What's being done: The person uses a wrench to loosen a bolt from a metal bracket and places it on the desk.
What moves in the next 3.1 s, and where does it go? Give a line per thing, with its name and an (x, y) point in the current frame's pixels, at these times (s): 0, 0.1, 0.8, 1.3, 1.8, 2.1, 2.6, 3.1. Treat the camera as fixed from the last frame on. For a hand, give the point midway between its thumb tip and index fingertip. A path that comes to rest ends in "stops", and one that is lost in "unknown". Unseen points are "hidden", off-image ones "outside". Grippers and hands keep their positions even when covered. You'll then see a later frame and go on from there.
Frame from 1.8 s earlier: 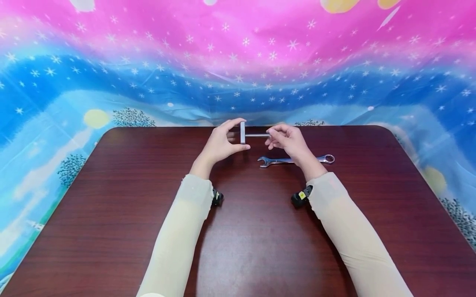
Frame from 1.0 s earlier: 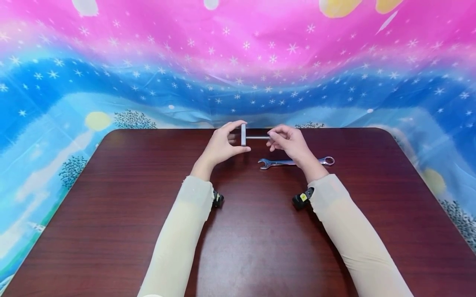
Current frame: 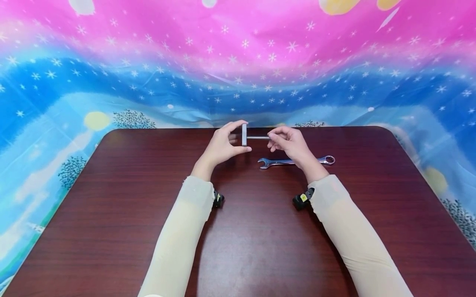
gray metal bracket plate: (244, 134) (244, 135) (241, 132) (235, 138) (224, 147) (222, 152) (221, 153) (216, 156)
long silver bolt: (259, 138) (258, 138) (258, 136) (255, 142) (249, 151) (244, 157) (240, 164) (238, 165)
left hand: (253, 135) (252, 135) (249, 133) (242, 141) (230, 149) (227, 153) (225, 154) (216, 156)
right hand: (271, 135) (271, 135) (271, 134) (267, 139) (260, 148) (254, 154) (249, 160) (249, 163)

